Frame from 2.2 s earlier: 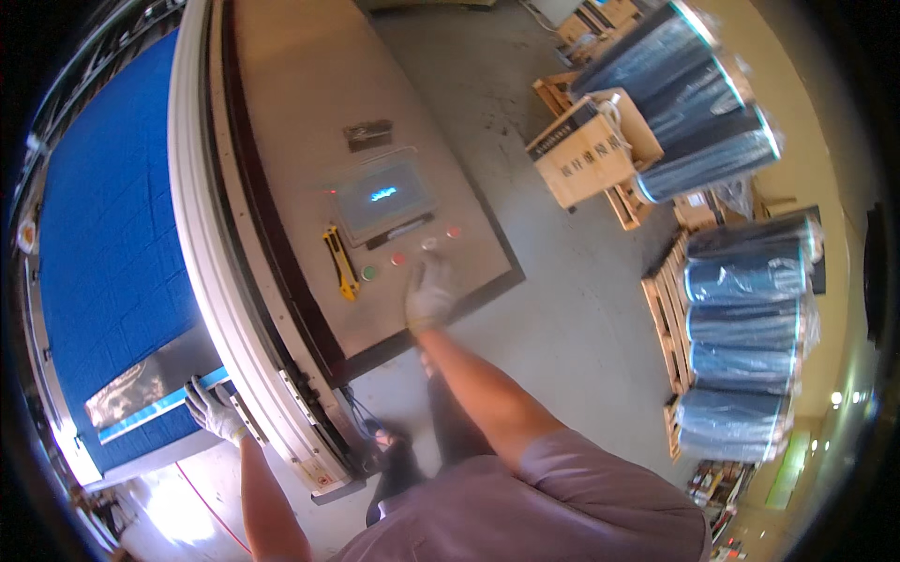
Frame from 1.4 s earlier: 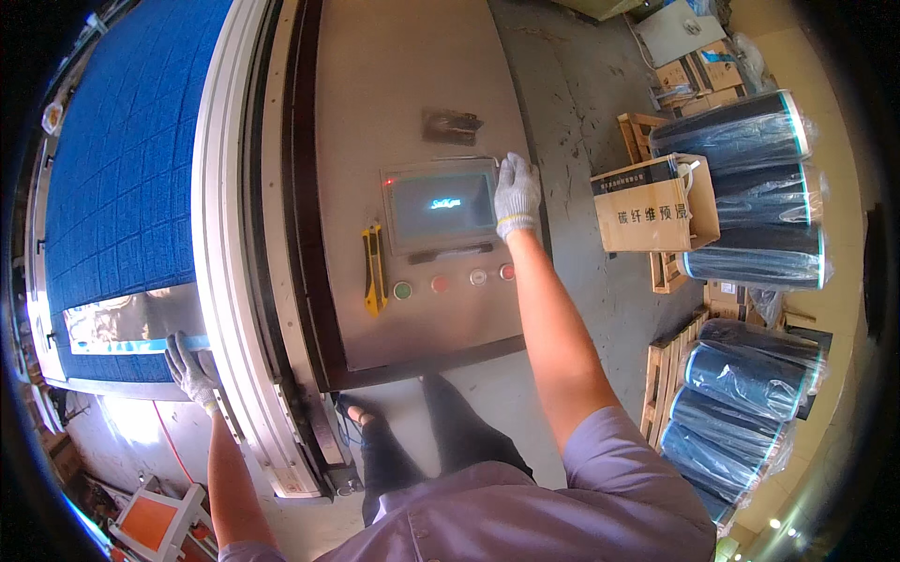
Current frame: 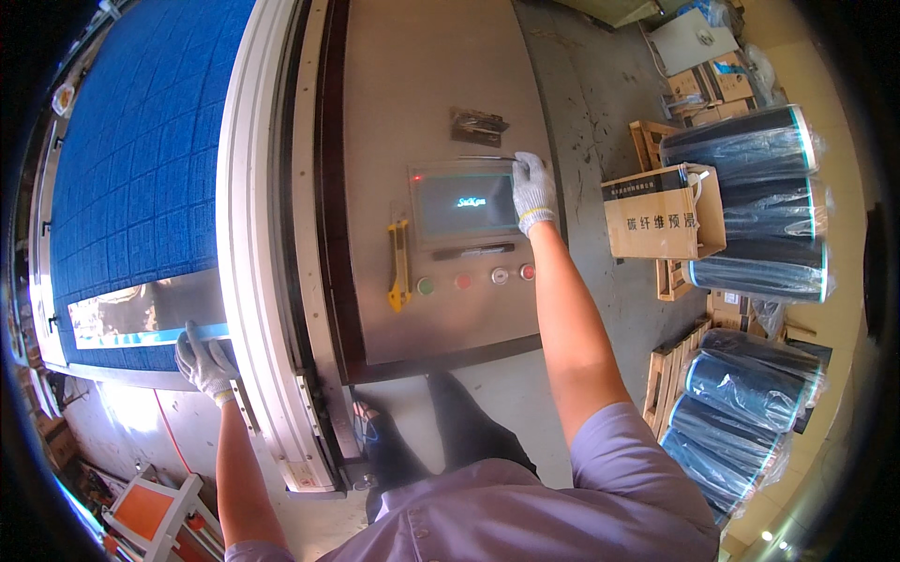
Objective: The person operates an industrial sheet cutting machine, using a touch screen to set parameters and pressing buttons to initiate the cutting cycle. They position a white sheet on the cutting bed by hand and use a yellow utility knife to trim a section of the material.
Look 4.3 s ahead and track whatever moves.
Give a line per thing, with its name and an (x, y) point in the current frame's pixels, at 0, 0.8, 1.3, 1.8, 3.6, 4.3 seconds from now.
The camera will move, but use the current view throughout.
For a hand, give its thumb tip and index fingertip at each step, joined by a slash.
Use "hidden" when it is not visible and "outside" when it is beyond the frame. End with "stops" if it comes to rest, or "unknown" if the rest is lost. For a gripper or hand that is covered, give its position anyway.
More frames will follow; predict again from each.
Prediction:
right hand: (516, 162)/(519, 155) (518, 166)/(520, 158) (519, 169)/(519, 161) (517, 169)/(516, 161) (464, 231)/(458, 213) (486, 211)/(487, 191)

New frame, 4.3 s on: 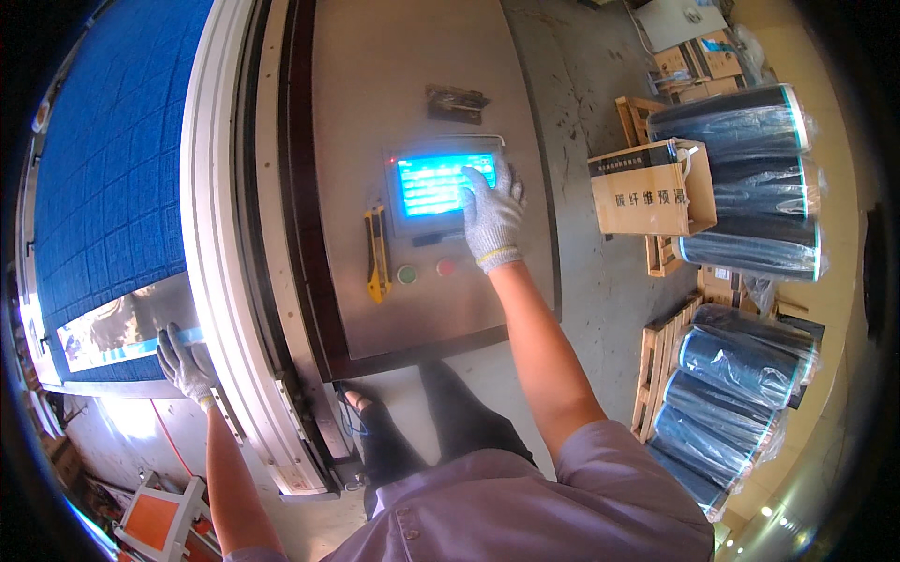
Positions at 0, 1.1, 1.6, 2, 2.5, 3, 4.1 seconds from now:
right hand: (468, 192)/(469, 171) (465, 208)/(470, 190) (453, 195)/(456, 171) (449, 208)/(448, 187) (445, 214)/(443, 197) (462, 261)/(460, 246) (409, 278)/(443, 259)

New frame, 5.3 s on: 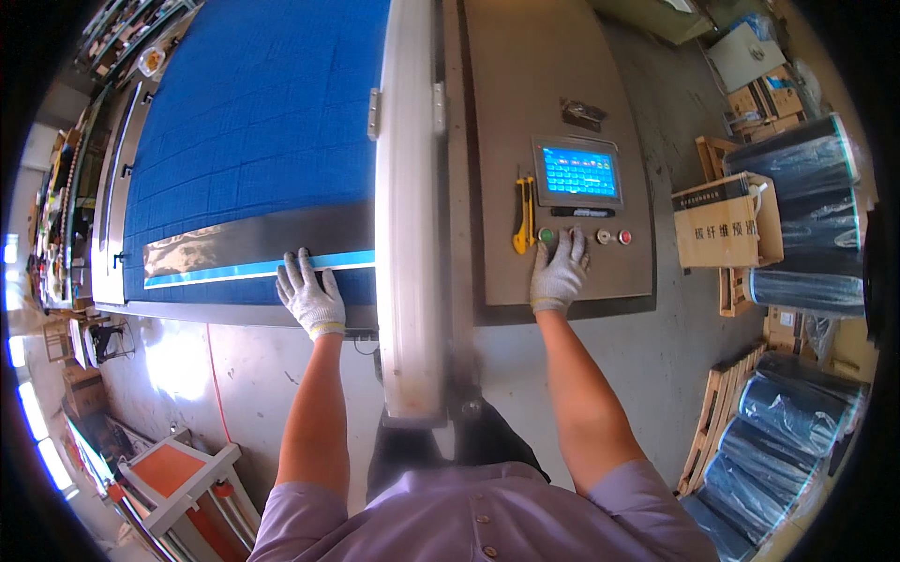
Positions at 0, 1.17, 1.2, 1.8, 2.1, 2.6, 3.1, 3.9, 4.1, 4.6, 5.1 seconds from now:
long sheet strip, black with blue edge on one side and white on the other: (288, 240) (276, 240) (276, 240) (268, 241) (257, 246) (268, 244) (267, 244) (267, 248) (264, 248) (247, 255) (221, 268)
left hand: (324, 268)/(301, 249) (275, 258)/(254, 240) (275, 259)/(254, 240) (263, 261)/(242, 241) (233, 264)/(212, 244) (311, 262)/(302, 227) (279, 261)/(264, 238) (237, 308)/(208, 285) (230, 301)/(200, 277) (167, 293)/(146, 280) (169, 310)/(155, 269)
right hand: (543, 244)/(565, 231) (541, 243)/(567, 231) (542, 243)/(567, 231) (545, 244)/(567, 232) (546, 245)/(567, 236) (547, 243)/(568, 233) (547, 244)/(568, 233) (553, 242)/(571, 232) (557, 240)/(574, 228) (316, 290)/(312, 260) (259, 295)/(269, 259)

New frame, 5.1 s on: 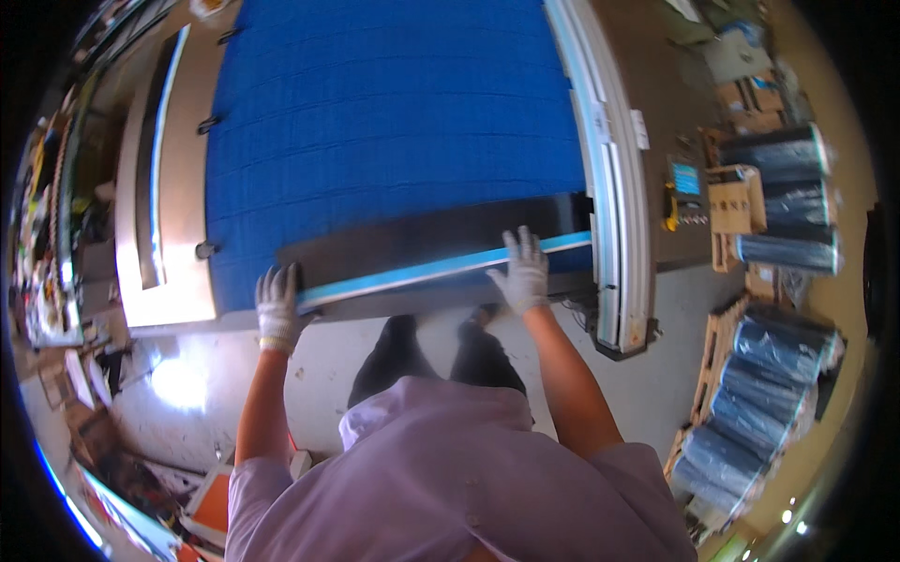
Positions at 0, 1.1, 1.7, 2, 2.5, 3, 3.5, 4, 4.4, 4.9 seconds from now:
long sheet strip, black with blue edge on one side and white on the other: (436, 247) (346, 233) (366, 234) (381, 231) (428, 226) (467, 216) (511, 207) (516, 210) (506, 209) (538, 208)
left hand: (312, 315)/(291, 264) (157, 273)/(160, 271) (161, 281)/(166, 287) (179, 267)/(187, 264) (249, 239)/(254, 238) (294, 247)/(283, 235) (514, 235)/(509, 223) (512, 226)/(506, 208) (499, 232)/(495, 209) (503, 231)/(499, 209)
right hand: (492, 270)/(510, 232) (432, 202)/(445, 192) (373, 247)/(359, 281) (411, 248)/(406, 252) (498, 245)/(494, 246) (642, 266)/(633, 272) (666, 227)/(667, 228) (670, 225)/(670, 225) (629, 223)/(626, 217) (624, 211)/(620, 210)

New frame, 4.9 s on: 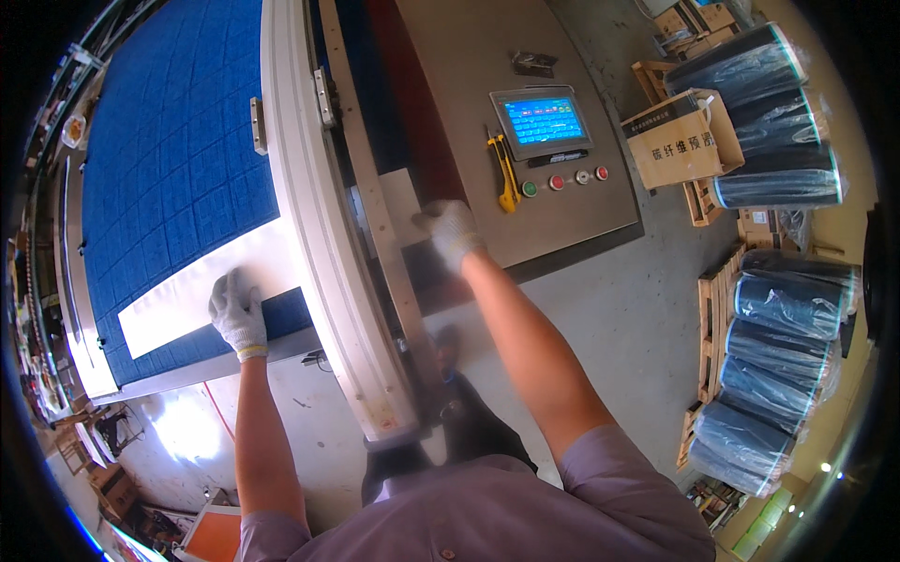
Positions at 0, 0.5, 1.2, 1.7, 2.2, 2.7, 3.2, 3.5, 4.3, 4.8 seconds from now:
left hand: (251, 292)/(235, 272) (265, 301)/(243, 279) (269, 302)/(241, 255) (265, 303)/(237, 251) (261, 302)/(236, 249) (268, 297)/(241, 248) (277, 299)/(244, 247) (274, 300)/(241, 247) (267, 301)/(240, 249) (266, 301)/(238, 249)
right hand: (413, 217)/(420, 214) (413, 218)/(434, 220) (425, 235)/(419, 205) (474, 237)/(472, 216) (530, 205)/(530, 188) (534, 206)/(533, 186) (536, 203)/(538, 184) (536, 204)/(536, 184) stops

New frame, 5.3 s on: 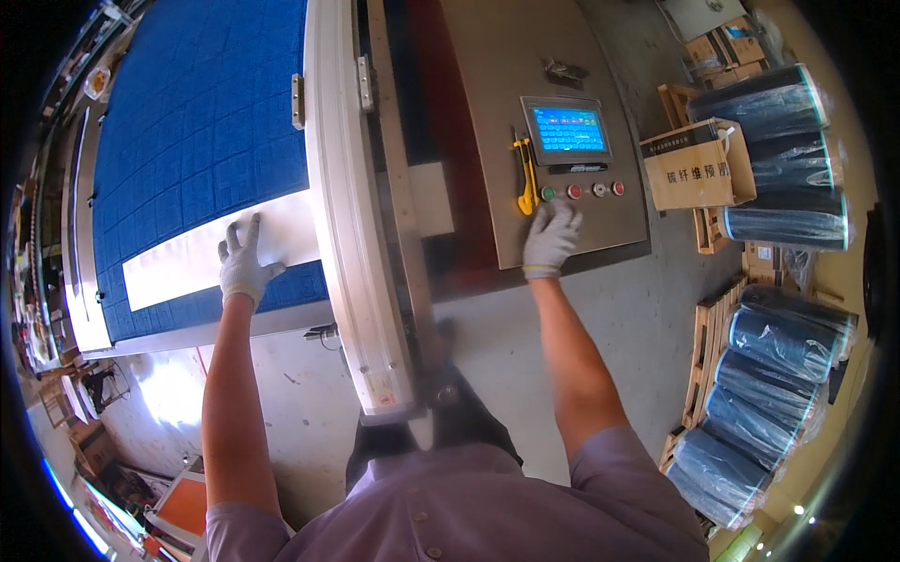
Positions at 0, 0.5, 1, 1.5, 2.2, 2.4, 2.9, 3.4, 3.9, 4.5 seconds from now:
long sheet strip, black with blue edge on one side and white on the other: (278, 232) (283, 231) (282, 231) (284, 229) (281, 230) (279, 232) (273, 233) (271, 232) (262, 235) (259, 235)
right hand: (540, 213)/(548, 198) (435, 223)/(440, 212) (443, 214)/(439, 214) (434, 223)/(441, 209) (432, 225)/(439, 209) (432, 227)/(441, 210) (425, 213)/(424, 200) (399, 208)/(388, 183) (390, 194)/(388, 173) (392, 207)/(386, 177)

